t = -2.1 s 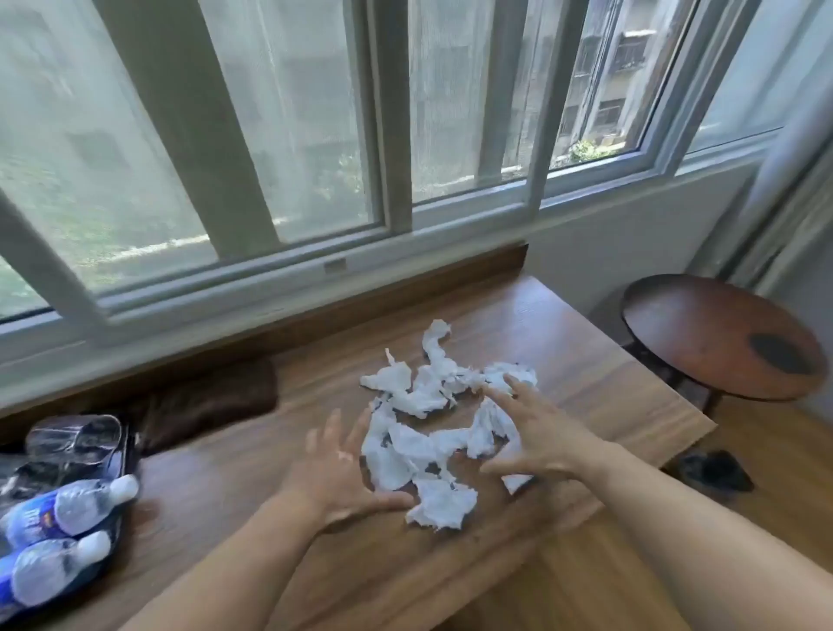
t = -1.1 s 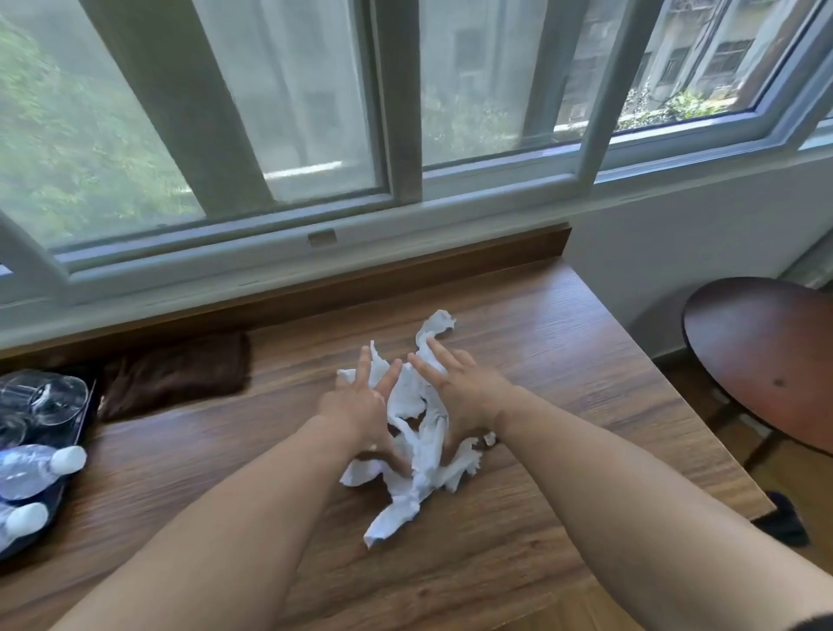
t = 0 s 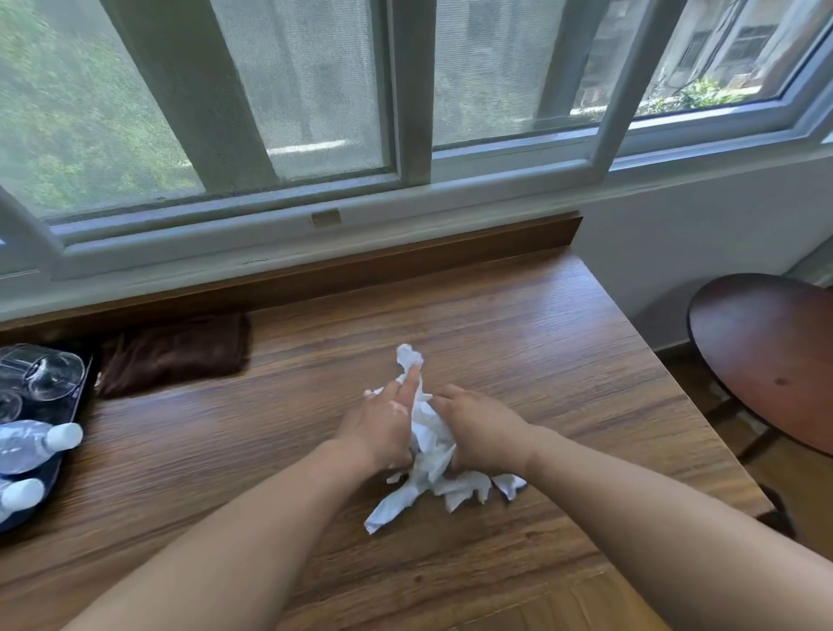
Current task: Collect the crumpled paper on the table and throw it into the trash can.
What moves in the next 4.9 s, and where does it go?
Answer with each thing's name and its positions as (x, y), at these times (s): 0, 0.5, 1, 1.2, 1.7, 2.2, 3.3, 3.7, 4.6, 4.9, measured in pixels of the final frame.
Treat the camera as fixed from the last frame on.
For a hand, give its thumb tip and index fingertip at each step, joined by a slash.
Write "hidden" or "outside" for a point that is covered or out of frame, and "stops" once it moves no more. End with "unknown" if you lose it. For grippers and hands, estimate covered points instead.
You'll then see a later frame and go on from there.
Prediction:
crumpled white paper: (428, 442) (435, 457) (446, 462) (440, 461) (477, 432) (671, 394) outside (751, 527) (716, 511) (717, 518)
left hand: (405, 449)/(413, 360) (425, 492)/(431, 420) (432, 540)/(445, 401) (424, 527)/(438, 409) (468, 487)/(483, 414) (729, 438)/(751, 376) outside (806, 537)/(803, 507) (781, 528)/(753, 495) (832, 541)/(796, 506)
right hand: (441, 462)/(430, 414) (446, 504)/(440, 392) (459, 538)/(467, 405) (434, 527)/(443, 416) (472, 480)/(478, 429) (739, 436)/(745, 388) outside (817, 531)/(806, 517) (766, 519)/(772, 489) (814, 537)/(817, 501)

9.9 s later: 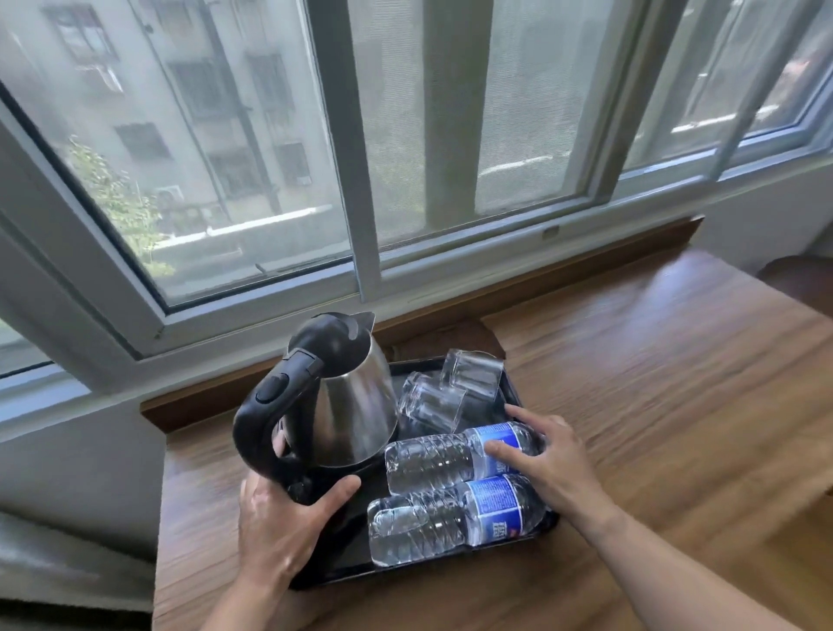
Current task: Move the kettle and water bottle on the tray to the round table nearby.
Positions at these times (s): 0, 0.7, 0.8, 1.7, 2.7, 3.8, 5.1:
black tray with kettle, water bottles and glasses: (401, 466) (727, 432) (778, 427) outside outside outside outside
left hand: (353, 481)/(304, 424) (678, 429)/(597, 399) (731, 420)/(632, 392) outside outside outside outside
right hand: (492, 449)/(500, 403) outside/(807, 399) outside outside outside outside outside

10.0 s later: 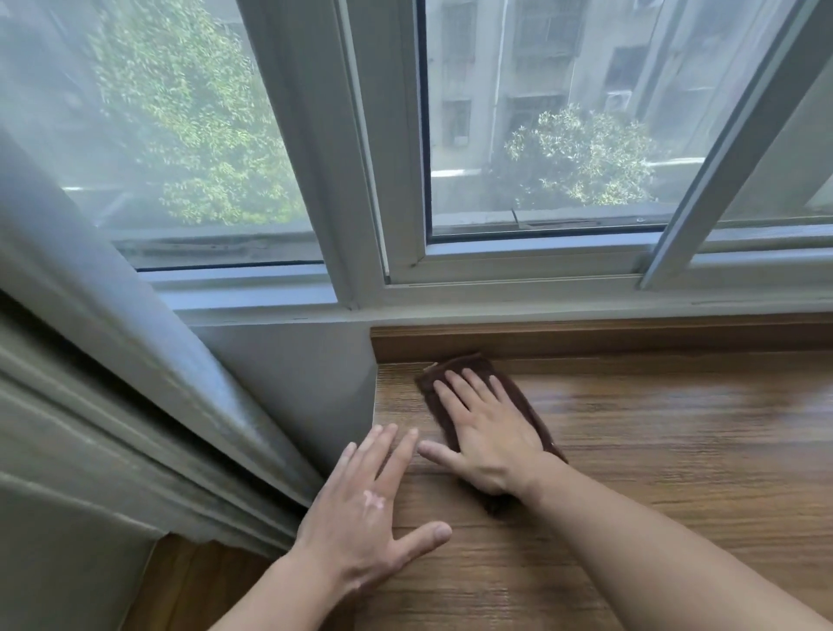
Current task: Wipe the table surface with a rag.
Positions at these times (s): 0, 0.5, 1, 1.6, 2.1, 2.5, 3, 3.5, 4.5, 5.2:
dark brown rag: (484, 424) (423, 430) (452, 618) outside outside outside (488, 451) (518, 418) (552, 521) (602, 573)
left hand: (447, 529)/(412, 425) (412, 537)/(381, 430) (425, 566)/(414, 481) outside/(426, 569) outside/(437, 566) (431, 604)/(430, 540) (443, 539)/(417, 482) (460, 537)/(442, 478) (456, 542)/(441, 473) (470, 564)/(451, 483)
right hand: (420, 439)/(436, 376) (365, 485)/(359, 414) outside/(350, 605) outside outside outside/(479, 598) (460, 462)/(463, 409) (498, 410)/(508, 371) (508, 537)/(516, 470) (583, 597)/(581, 519)

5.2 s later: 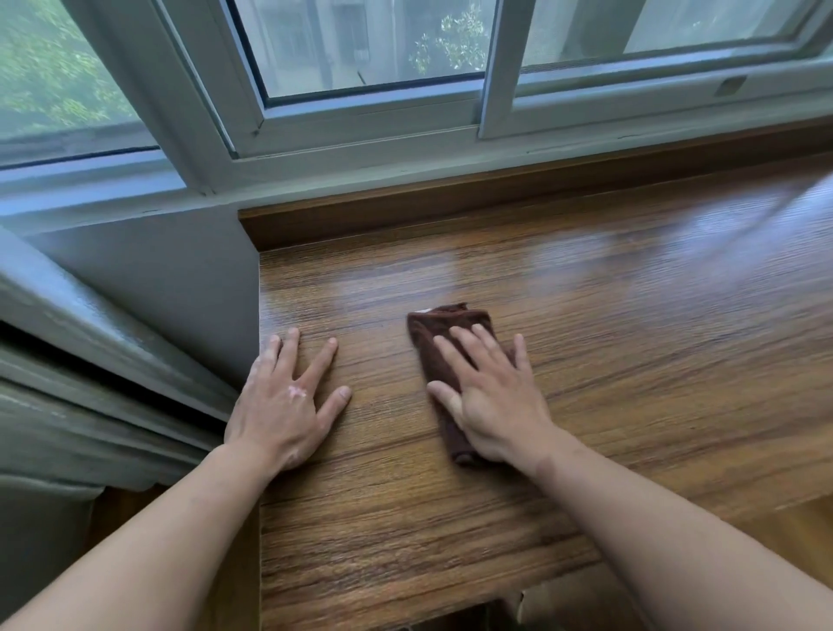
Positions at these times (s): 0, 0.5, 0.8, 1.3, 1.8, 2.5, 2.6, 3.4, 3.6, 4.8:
dark brown rag: (462, 377) (593, 362) (499, 402) (412, 473) (654, 425) (326, 580) (324, 572) (618, 461) (728, 440) (557, 416)
left hand: (346, 384)/(328, 333) (352, 412)/(336, 353) (348, 411)/(335, 354) (349, 415)/(339, 357) (356, 412)/(338, 358) (348, 410)/(334, 357) (348, 409)/(334, 358) (463, 392)/(433, 346) (476, 379)/(437, 337) (473, 362)/(460, 332)
right hand: (433, 382)/(439, 337) (563, 352)/(584, 317) (446, 403)/(462, 357) (380, 486)/(372, 438) (640, 412)/(631, 378) outside/(254, 592) outside/(264, 577) (614, 472)/(583, 435) (727, 437)/(688, 404) (529, 418)/(500, 392)

